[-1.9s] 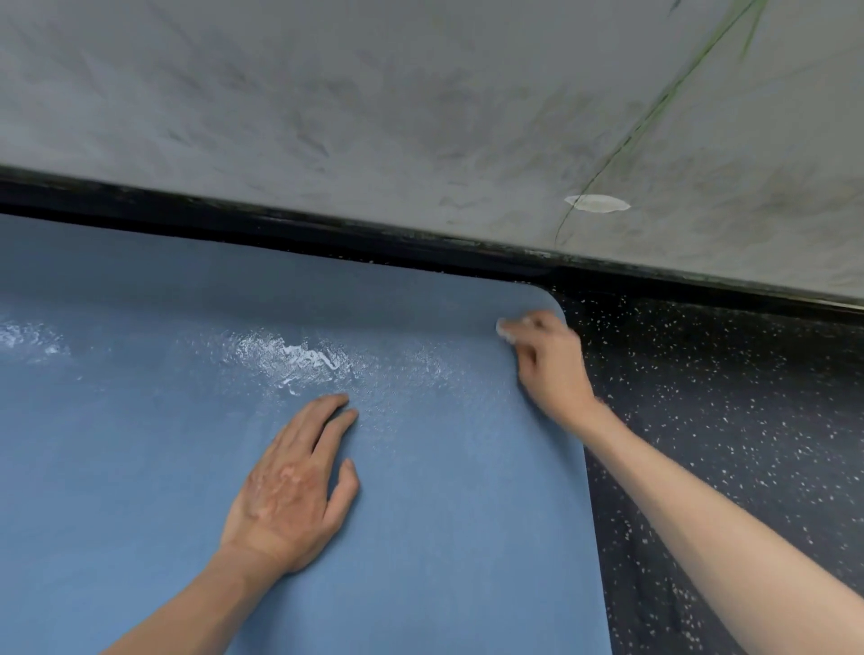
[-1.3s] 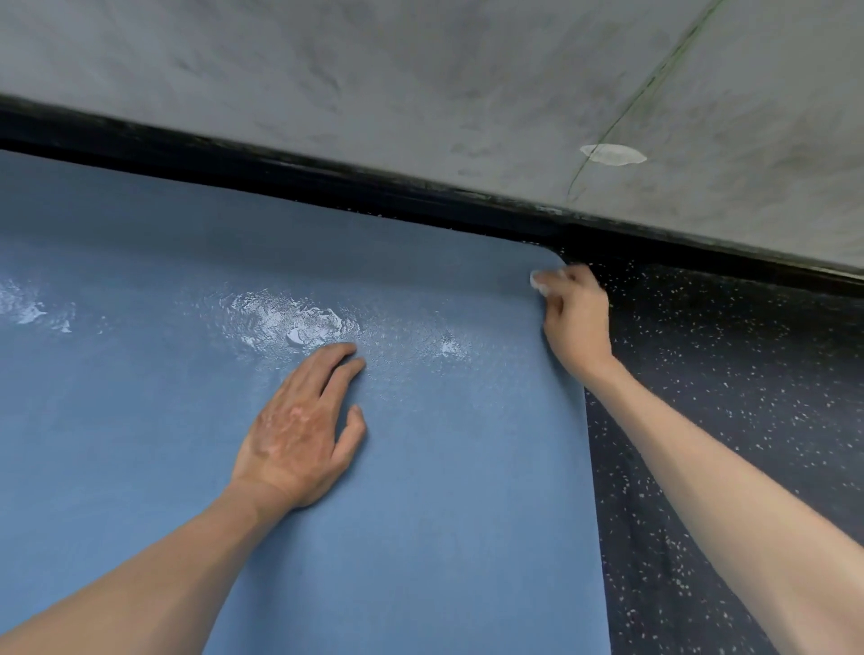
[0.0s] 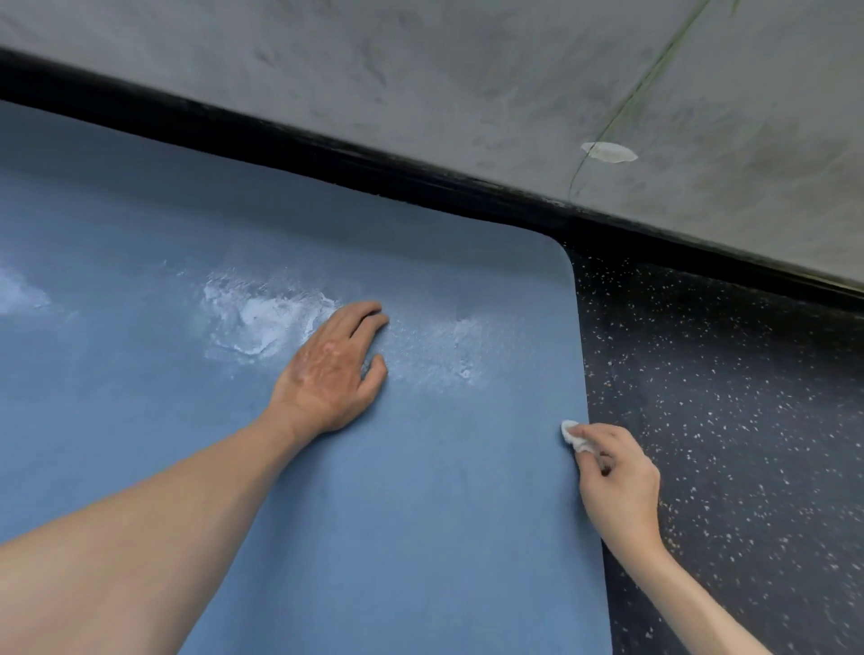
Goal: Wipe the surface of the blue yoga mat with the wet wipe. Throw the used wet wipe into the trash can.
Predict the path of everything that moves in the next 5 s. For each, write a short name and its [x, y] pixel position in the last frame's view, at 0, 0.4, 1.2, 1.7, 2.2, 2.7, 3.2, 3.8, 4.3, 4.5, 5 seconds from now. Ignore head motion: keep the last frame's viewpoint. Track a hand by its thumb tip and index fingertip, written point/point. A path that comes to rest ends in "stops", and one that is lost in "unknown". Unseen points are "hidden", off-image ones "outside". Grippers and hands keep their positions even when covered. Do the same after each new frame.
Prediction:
crumpled white wet wipe: [574, 435] [486, 447] hidden hidden hidden hidden hidden hidden hidden hidden hidden
left hand: [379, 353]/[379, 321] [420, 386]/[427, 378] unknown
right hand: [577, 447]/[562, 430] [479, 454]/[474, 434] unknown

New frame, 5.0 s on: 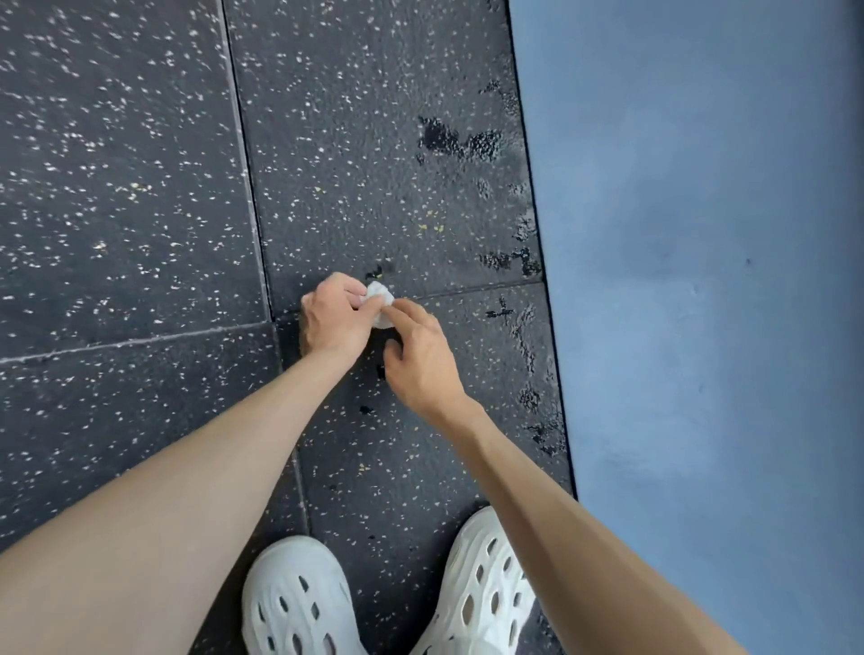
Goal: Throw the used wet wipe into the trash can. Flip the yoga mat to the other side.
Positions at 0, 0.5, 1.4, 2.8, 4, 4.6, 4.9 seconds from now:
blue and gray yoga mat: [729, 365] [729, 365] [729, 365] [811, 625] outside outside outside
left hand: [378, 293]/[366, 291] [666, 376]/[660, 394] outside [652, 611]/[665, 595] outside outside unknown
right hand: [402, 348]/[381, 321] [697, 401]/[663, 379] outside outside outside outside outside

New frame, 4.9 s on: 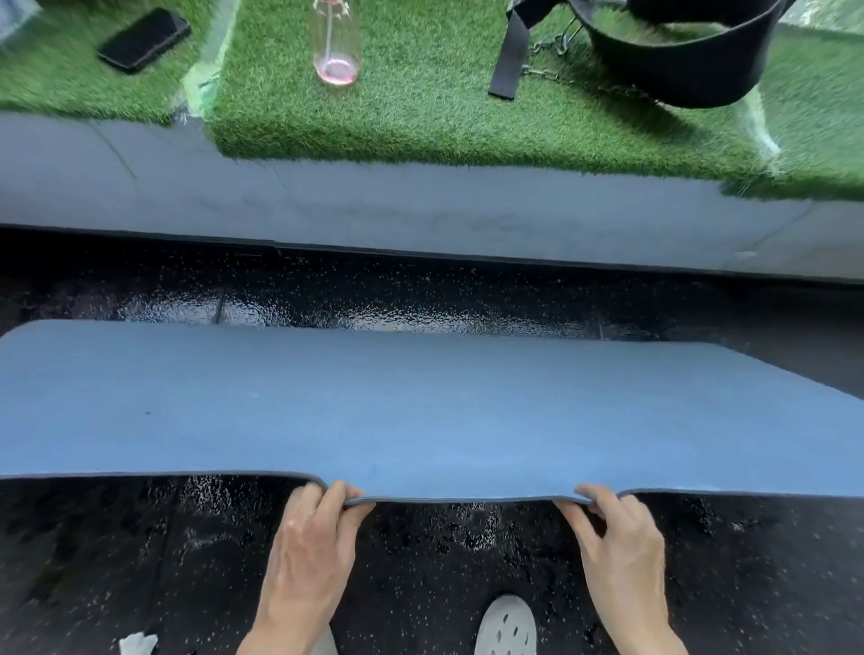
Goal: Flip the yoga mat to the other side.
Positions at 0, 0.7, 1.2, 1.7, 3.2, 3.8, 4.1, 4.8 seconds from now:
blue and gray yoga mat: [445, 412] [442, 437] [433, 367] [431, 326] [438, 385] [465, 381] [479, 379] [493, 382]
left hand: [371, 511]/[357, 513] [343, 385]/[327, 394] [347, 310]/[339, 287] [406, 274]/[394, 233] [413, 402]/[414, 377] [536, 438]/[542, 410] [551, 448]/[557, 417] [544, 455]/[540, 431]
right hand: [559, 517]/[573, 497] [564, 404]/[586, 418] [529, 287]/[559, 289] [491, 260]/[524, 230] [557, 428]/[572, 420] [576, 447]/[594, 449] [596, 471]/[620, 503] [628, 509]/[618, 510]

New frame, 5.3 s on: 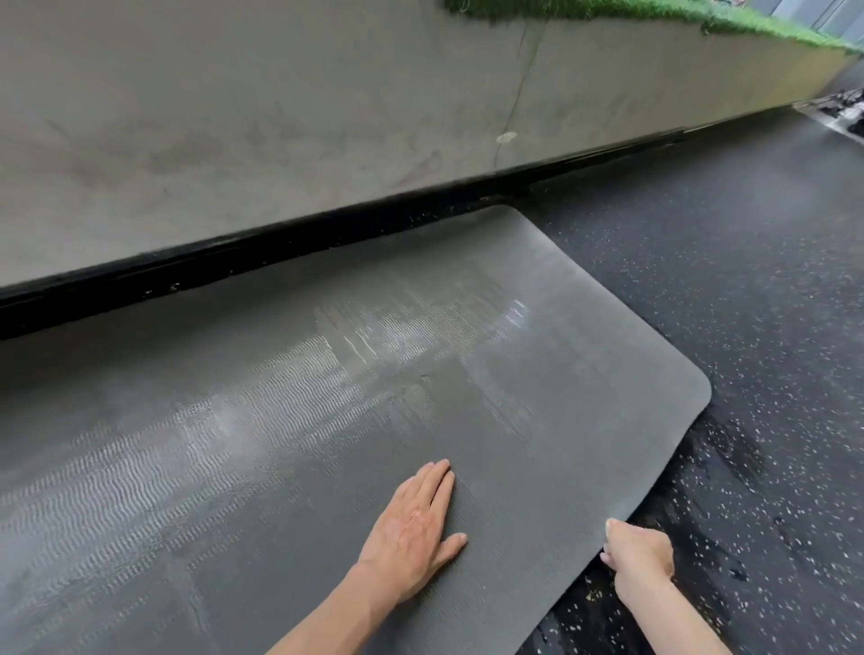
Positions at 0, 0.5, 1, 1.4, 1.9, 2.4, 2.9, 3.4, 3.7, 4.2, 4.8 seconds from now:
blue and gray yoga mat: [297, 466] [27, 583] [27, 583] [27, 583] [27, 583] hidden hidden hidden outside outside outside
left hand: [466, 518]/[449, 463] [279, 518]/[275, 490] outside unknown
right hand: [613, 535]/[606, 542] [378, 441]/[376, 428] outside outside unknown

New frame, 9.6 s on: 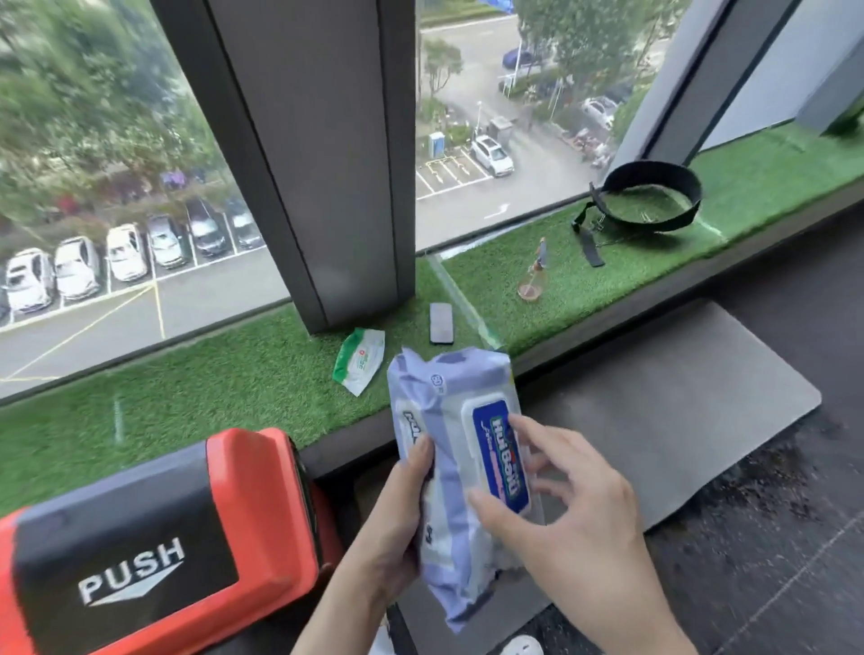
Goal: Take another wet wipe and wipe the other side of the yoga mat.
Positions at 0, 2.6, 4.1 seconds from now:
purple pack of wet wipes: [463, 473] [457, 331] [464, 232]
left hand: [436, 436]/[492, 447] [404, 238]/[469, 268] [425, 129]/[483, 178]
right hand: [468, 499]/[501, 412] [529, 244]/[510, 239] [500, 183]/[505, 211]

